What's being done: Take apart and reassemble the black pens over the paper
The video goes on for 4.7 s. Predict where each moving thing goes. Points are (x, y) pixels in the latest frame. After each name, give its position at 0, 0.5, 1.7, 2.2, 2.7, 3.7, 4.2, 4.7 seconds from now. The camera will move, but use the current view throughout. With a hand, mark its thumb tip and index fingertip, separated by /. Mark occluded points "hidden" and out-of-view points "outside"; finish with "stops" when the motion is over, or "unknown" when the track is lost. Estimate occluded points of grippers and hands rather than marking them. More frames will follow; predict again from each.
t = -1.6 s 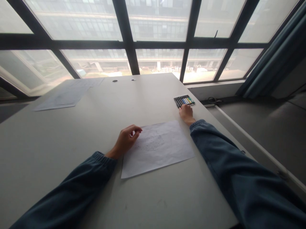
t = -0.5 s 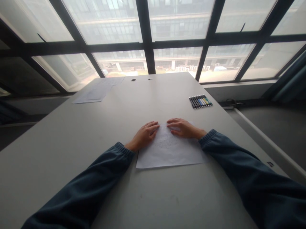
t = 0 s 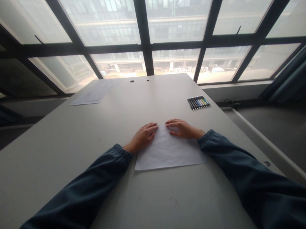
bunch of pens: (198, 102) (198, 102) (196, 100) (173, 102) (120, 114) (124, 118) (116, 119) (118, 126)
left hand: (155, 133)/(160, 127) (155, 133)/(159, 128) (154, 133)/(159, 129) (154, 128)/(152, 117) (131, 111)/(128, 106) (134, 117)/(126, 108) (122, 113)/(121, 111) (125, 128)/(122, 126)
right hand: (170, 133)/(165, 128) (179, 114)/(178, 109) (192, 104)/(198, 99) (170, 105)/(171, 98) (120, 126)/(123, 107) (127, 132)/(127, 116) (122, 136)/(126, 117) (152, 138)/(150, 129)

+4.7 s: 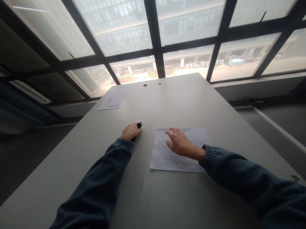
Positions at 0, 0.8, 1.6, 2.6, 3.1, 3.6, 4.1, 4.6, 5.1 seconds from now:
white paper sheet with a sketch: (181, 149) (179, 142) (182, 135) stops
left hand: (142, 131)/(139, 129) (142, 134)/(136, 127) (142, 136)/(136, 123) (140, 134)/(139, 127) (137, 130)/(138, 126) (131, 128)/(133, 125) (127, 127)/(131, 124) (154, 140)/(157, 132) (164, 146)/(166, 145)
right hand: (166, 142)/(165, 133) (178, 140)/(176, 133) (179, 140)/(177, 134) (140, 130)/(139, 136) (144, 125)/(140, 129) unknown

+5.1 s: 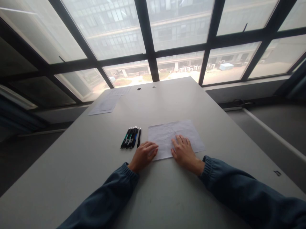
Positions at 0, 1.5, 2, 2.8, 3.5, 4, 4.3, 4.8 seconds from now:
black pen: (139, 138) (141, 131) (161, 128) (166, 122) stops
left hand: (157, 149)/(159, 148) (141, 134)/(140, 136) (163, 130)/(163, 130) (157, 129)/(156, 126) stops
right hand: (172, 148)/(171, 139) (170, 147)/(169, 141) (169, 138)/(167, 135) (178, 125)/(176, 123) (179, 125)/(180, 124) stops

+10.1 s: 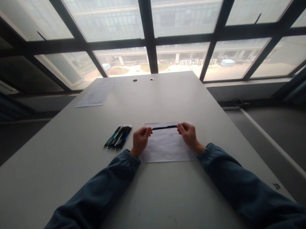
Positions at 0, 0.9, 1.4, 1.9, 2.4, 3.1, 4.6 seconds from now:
left hand: (151, 128)/(152, 133) (151, 128)/(152, 134) (151, 128)/(152, 134) (151, 128)/(152, 134) (150, 127)/(152, 133) (152, 129)/(151, 122) (152, 131)/(153, 135)

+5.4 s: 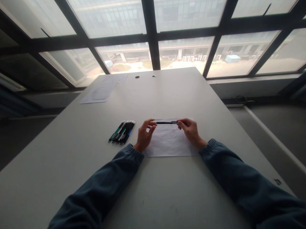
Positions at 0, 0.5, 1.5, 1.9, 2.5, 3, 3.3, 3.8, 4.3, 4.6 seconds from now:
left hand: (155, 126)/(154, 120) (155, 125)/(155, 125) (156, 125)/(155, 129) (155, 125)/(154, 133) (151, 124)/(153, 126) (158, 127)/(156, 123) (157, 126)/(157, 126) (156, 126)/(155, 130) (154, 126)/(153, 136) (154, 125)/(156, 132)

